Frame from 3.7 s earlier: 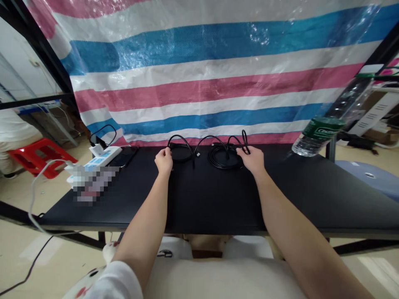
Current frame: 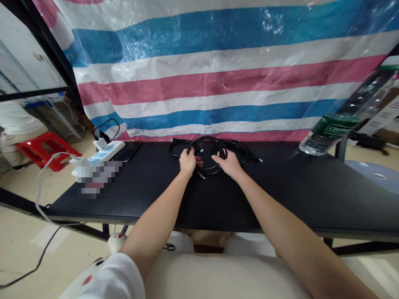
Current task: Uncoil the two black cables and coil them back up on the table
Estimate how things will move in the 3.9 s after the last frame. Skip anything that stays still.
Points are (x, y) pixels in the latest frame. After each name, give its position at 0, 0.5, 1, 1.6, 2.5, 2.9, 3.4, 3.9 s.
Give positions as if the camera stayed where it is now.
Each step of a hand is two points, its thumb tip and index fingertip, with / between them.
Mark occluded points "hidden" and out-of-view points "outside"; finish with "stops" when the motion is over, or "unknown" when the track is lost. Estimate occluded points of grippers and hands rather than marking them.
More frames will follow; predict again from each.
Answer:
black cable: (207, 154) (199, 147) (179, 140) (179, 144) (185, 147) stops
left hand: (193, 147)/(194, 151) (191, 146)/(183, 146) (177, 150)/(167, 140) (190, 158)/(191, 155) (191, 158)/(192, 152) (192, 156)/(187, 143) (183, 159)/(190, 153) (200, 155)/(194, 142)
right hand: (209, 155)/(217, 157) (211, 148)/(211, 155) (192, 142)/(192, 145) (191, 148)/(190, 148) (241, 147)/(239, 146) (245, 150)/(246, 152) (245, 153)/(244, 151) (252, 144)/(248, 142)

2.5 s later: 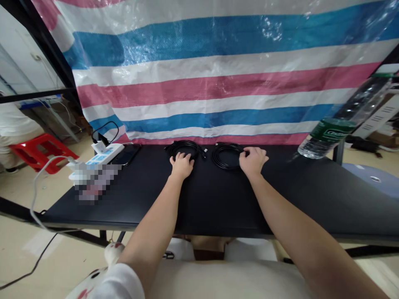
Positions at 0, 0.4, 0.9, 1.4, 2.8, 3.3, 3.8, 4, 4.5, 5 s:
black cable: (228, 155) (228, 155) (229, 155) (234, 149) (213, 137) (214, 145) (221, 144) (217, 144) (227, 143) (229, 147)
left hand: (192, 161)/(193, 155) (193, 159)/(188, 146) (184, 162)/(191, 156) (202, 158)/(195, 145) (154, 140)/(158, 145) (142, 151)/(145, 154) unknown
right hand: (242, 150)/(240, 149) (246, 153)/(247, 155) (245, 156)/(244, 154) (253, 147)/(249, 146) (255, 150)/(253, 149) unknown

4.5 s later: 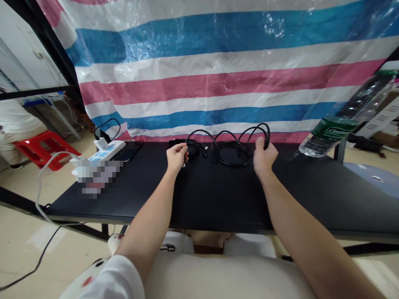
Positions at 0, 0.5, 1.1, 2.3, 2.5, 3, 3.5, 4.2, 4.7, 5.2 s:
black cable: (227, 140) (230, 144) (227, 147) (183, 140) (181, 142) (180, 146) (186, 148) stops
left hand: (189, 146)/(188, 145) (199, 152)/(199, 151) (214, 157)/(206, 149) (178, 144)/(166, 137) (181, 150)/(168, 139) (189, 157)/(194, 154) (188, 157)/(195, 152) (193, 156)/(190, 145) (212, 156)/(211, 149) (193, 140)/(188, 156)
right hand: (255, 136)/(257, 147) (246, 136)/(247, 147) (233, 142)/(242, 154) (196, 140)/(197, 145) (193, 142)/(195, 146) (193, 147)/(191, 150) (235, 149)/(232, 148) (254, 141)/(250, 139) (237, 137)/(234, 139) (254, 139)/(251, 143)

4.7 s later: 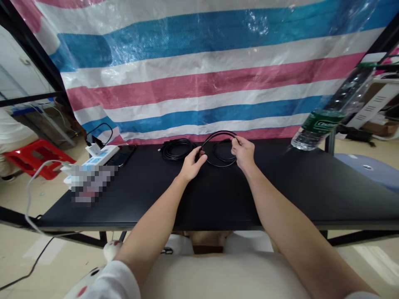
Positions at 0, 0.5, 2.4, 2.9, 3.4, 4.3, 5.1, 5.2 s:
black cable: (221, 149) (220, 150) (216, 142) (211, 143) (207, 145) (215, 150) (194, 150) (190, 149)
left hand: (205, 155)/(204, 149) (185, 141)/(182, 157) (132, 145)/(141, 156) (167, 138)/(169, 147) (175, 144)/(176, 151) (199, 153)/(193, 150) (185, 142)/(176, 154) (181, 141)/(173, 152)
right hand: (229, 136)/(227, 138) (246, 137)/(243, 141) (279, 135)/(274, 142) (239, 139)/(244, 141) (224, 142)/(237, 147) (221, 140)/(228, 147) (202, 153)/(205, 157) (201, 152)/(204, 156)

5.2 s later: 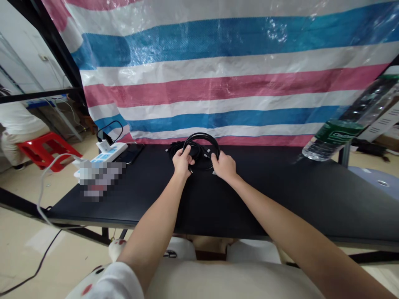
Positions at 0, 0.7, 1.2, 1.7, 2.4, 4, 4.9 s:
black cable: (201, 150) (186, 149) (187, 150) (226, 156) (234, 153) (233, 143) (215, 148)
stack of coiled black cables: hidden (185, 152) (187, 151) (227, 157) (238, 154) stops
left hand: (192, 142)/(183, 152) (182, 155)/(172, 147) (175, 153)/(172, 149) (183, 156)/(183, 154) (189, 160)/(190, 158) (208, 155)/(208, 161) (143, 147)/(152, 154)
right hand: (210, 154)/(212, 158) (194, 145)/(197, 148) (187, 162)/(192, 160) (229, 165)/(233, 167) (251, 150)/(246, 153) (251, 145)/(245, 147) (281, 146)/(282, 156)

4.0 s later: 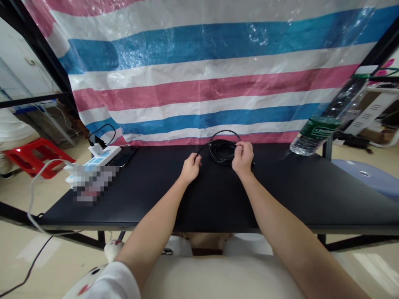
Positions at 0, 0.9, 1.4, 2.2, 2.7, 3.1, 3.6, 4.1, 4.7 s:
black cable: (223, 143) (206, 148) (207, 146) (209, 149) (211, 149) (210, 157) (202, 160) (192, 158) (184, 154)
left hand: (200, 155)/(200, 161) (136, 150)/(145, 156) (163, 149)/(165, 155) (181, 150)/(182, 153) (185, 150)/(185, 161) (203, 159)/(198, 156) (200, 158)/(188, 164) (183, 154)/(176, 151) (190, 163)/(191, 161)
right hand: (240, 144)/(234, 146) (268, 144)/(270, 152) (253, 137)/(249, 145) (217, 150)/(228, 154) (211, 154)/(225, 157) (218, 149)/(220, 154) (206, 156)/(214, 163) (203, 162)/(204, 148) (192, 153)/(194, 151)

